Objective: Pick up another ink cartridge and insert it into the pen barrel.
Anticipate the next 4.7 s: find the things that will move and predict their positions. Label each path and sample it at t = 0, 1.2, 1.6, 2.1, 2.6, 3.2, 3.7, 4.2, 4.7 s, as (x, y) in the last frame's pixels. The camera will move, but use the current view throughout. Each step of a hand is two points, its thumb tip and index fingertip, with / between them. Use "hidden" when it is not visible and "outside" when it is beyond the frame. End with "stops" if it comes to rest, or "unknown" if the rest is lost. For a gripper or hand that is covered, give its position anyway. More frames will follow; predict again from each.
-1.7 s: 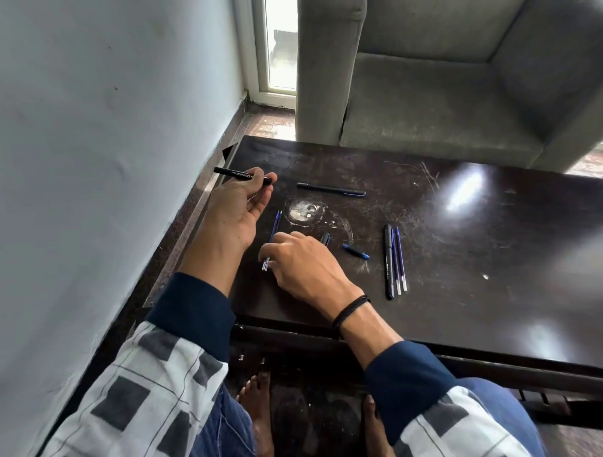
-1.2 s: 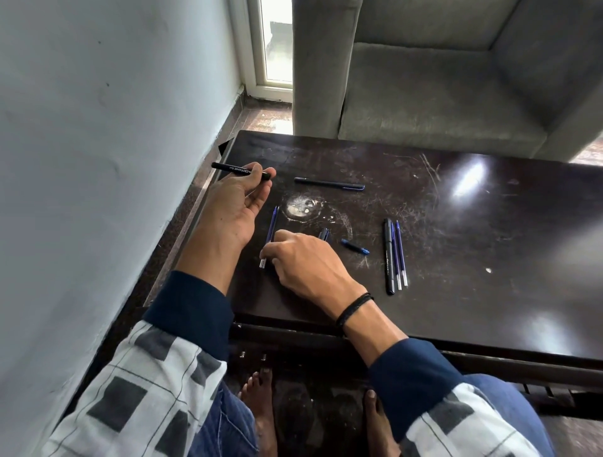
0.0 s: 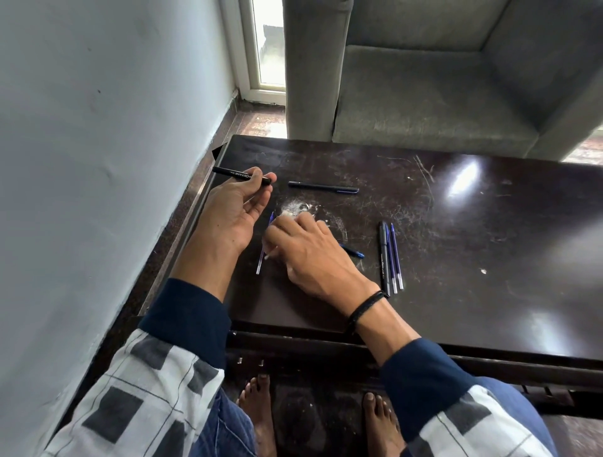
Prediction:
black pen barrel: (242, 175) (260, 178) (267, 180) (261, 178) (282, 185) (266, 180) (269, 181) stops
dark ink cartridge: (269, 253) (305, 207) (312, 212) (304, 209) (307, 211) (302, 208) (307, 210) stops
blue pen tip section: (354, 253) (354, 253) (354, 253) (354, 253) (354, 253) (354, 253) (343, 244) (324, 227) (322, 225)
left hand: (262, 174)/(260, 172) (280, 186)/(281, 184) (288, 188)/(288, 186) (283, 187)/(284, 186) (303, 195)/(303, 195) (288, 188)/(287, 187) (290, 190)/(291, 189) stops
right hand: (280, 249)/(270, 247) (304, 212)/(311, 211) (309, 216)/(305, 221) (311, 214)/(309, 211) (309, 214)/(309, 222) (344, 210)/(341, 212) (351, 244)/(348, 237) (321, 232)/(322, 227) (320, 232)/(321, 226)

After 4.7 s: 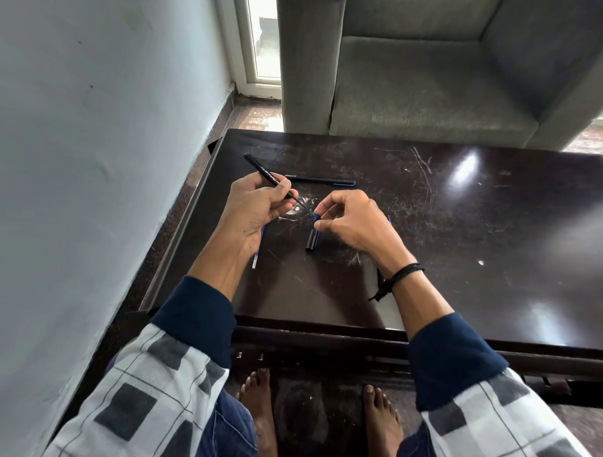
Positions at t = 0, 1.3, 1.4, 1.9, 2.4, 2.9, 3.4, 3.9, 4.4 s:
black pen barrel: (268, 176) (283, 185) (285, 186) (285, 187) (278, 184) stops
blue pen tip section: (317, 218) (311, 209) (311, 208) (311, 208) (313, 205) stops
left hand: (288, 183)/(289, 182) (304, 195)/(304, 193) (306, 197)/(306, 194) (307, 197)/(306, 195) (299, 189)/(298, 189) stops
right hand: (316, 225)/(316, 219) (311, 218)/(315, 211) (310, 216)/(313, 208) (311, 212)/(315, 207) (310, 213)/(317, 204) (315, 206)/(313, 205) stops

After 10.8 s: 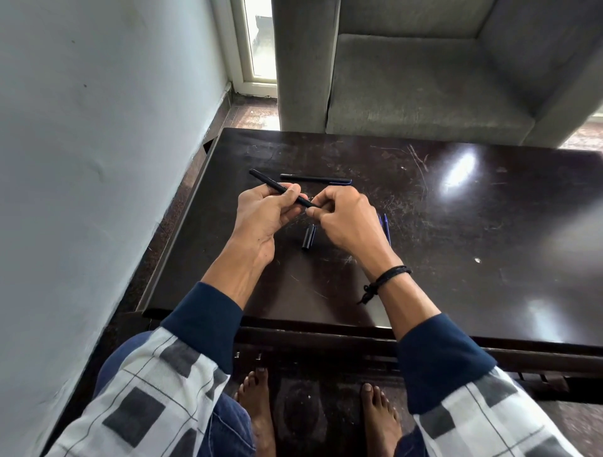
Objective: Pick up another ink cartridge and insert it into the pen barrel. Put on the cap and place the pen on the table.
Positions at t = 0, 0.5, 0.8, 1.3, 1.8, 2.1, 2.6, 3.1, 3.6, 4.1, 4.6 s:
black pen barrel: (276, 186) (279, 185) (260, 178) (257, 177) (258, 179) (265, 181) (277, 187) (281, 191) (282, 189) (304, 194) (316, 189)
blue pen tip section: (307, 204) (305, 204) (300, 198) (296, 197) (297, 199) (302, 203) hidden hidden hidden hidden hidden
black pen cap: (309, 236) (309, 236) (309, 236) (315, 242) (318, 212) (318, 213) (316, 208) (318, 207) (316, 210) (341, 206) (349, 188)
left hand: (297, 190)/(298, 191) (296, 188)/(300, 189) (279, 177)/(281, 177) (276, 176)/(275, 177) (276, 179)/(278, 177) (284, 183)/(284, 181) (295, 191)/(296, 188) (298, 192)/(297, 190) (299, 194)/(301, 193) (284, 186)/(286, 188) (283, 187)/(284, 183)
right hand: (308, 209)/(312, 209) (306, 211)/(310, 216) (307, 214)/(312, 206) (323, 239)/(313, 236) (317, 220)/(320, 211) (314, 217)/(319, 209) (312, 211)/(317, 207) (313, 212)/(316, 207) (316, 216)/(314, 209) (333, 210)/(332, 205) (345, 192)/(348, 183)

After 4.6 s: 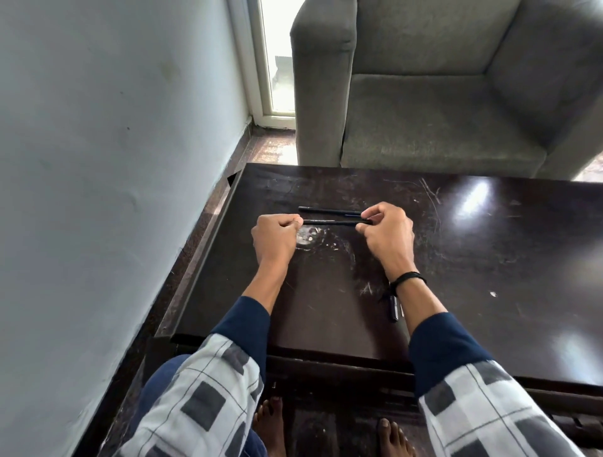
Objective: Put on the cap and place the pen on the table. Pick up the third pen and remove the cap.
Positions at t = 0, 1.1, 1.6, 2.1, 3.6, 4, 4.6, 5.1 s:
black pen with blue tip: (393, 306) (393, 306) (402, 295) (363, 289) (332, 247) (334, 250) (353, 244) (354, 255)
black pen cap with blue clip: (390, 254) (390, 254) (391, 256) (353, 258) (312, 234) (308, 232) (309, 246) (312, 259)
left hand: (301, 220)/(302, 216) (300, 208)/(302, 203) (307, 230)/(310, 228) (298, 219)/(302, 220) (321, 236)/(320, 230) (319, 232)/(317, 227) (325, 253)/(310, 227) (323, 246)/(315, 243)
right hand: (359, 225)/(363, 217) (383, 202)/(386, 200) (394, 268)/(392, 263) (358, 282)/(358, 267) (327, 239)/(335, 252) (323, 237)/(335, 259) (342, 230)/(342, 249) (351, 220)/(350, 234)

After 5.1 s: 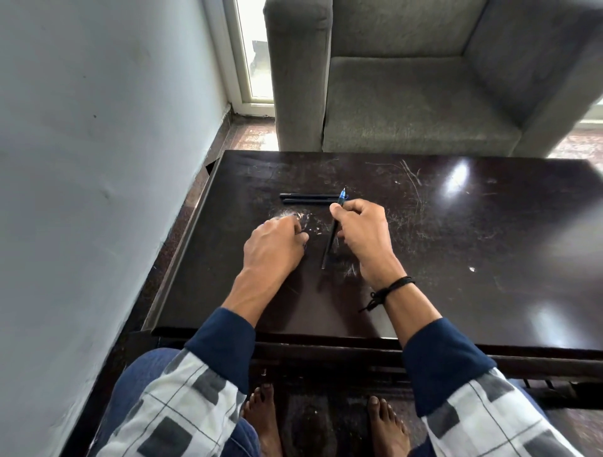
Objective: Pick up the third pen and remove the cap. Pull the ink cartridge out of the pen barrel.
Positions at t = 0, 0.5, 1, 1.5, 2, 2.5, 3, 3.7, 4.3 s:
black pen with blue tip: (333, 232) (315, 231) (315, 231) (301, 204) (288, 199) stops
black pen cap with blue clip: (293, 241) (297, 256) stops
left hand: (306, 230)/(298, 227) (319, 221)/(324, 224) (316, 223)/(324, 233) (289, 203)/(282, 190) (297, 206)/(300, 199) (297, 208)/(300, 201) stops
right hand: (332, 202)/(332, 216) (326, 200)/(326, 215) (329, 206)/(320, 219) (326, 208)/(324, 208) (316, 220)/(316, 214) (318, 217)/(318, 217) (319, 213)/(320, 214) (317, 210)/(321, 210) (317, 206)/(318, 214)

